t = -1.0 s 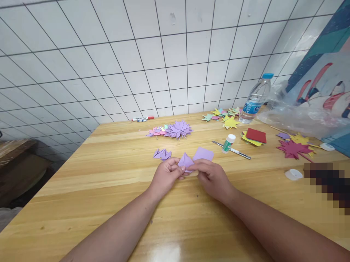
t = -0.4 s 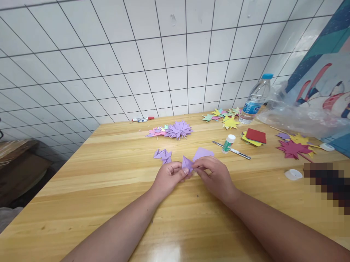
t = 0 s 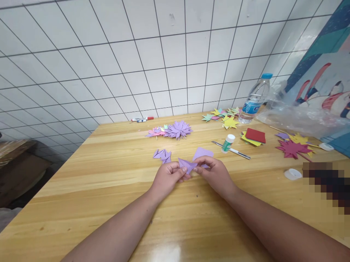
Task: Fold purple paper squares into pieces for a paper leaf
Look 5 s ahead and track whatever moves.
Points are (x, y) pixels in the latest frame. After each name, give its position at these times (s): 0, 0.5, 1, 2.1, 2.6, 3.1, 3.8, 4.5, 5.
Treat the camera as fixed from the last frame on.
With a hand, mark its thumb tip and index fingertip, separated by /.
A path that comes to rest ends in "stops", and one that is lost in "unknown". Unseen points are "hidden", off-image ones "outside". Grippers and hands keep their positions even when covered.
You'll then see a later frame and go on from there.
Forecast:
left hand: (189, 168)/(189, 170) (194, 174)/(193, 172) stops
right hand: (194, 168)/(193, 163) (193, 169)/(193, 168) (192, 168)/(193, 165) (196, 166)/(193, 166) (195, 168)/(192, 167) (193, 171)/(188, 167) stops

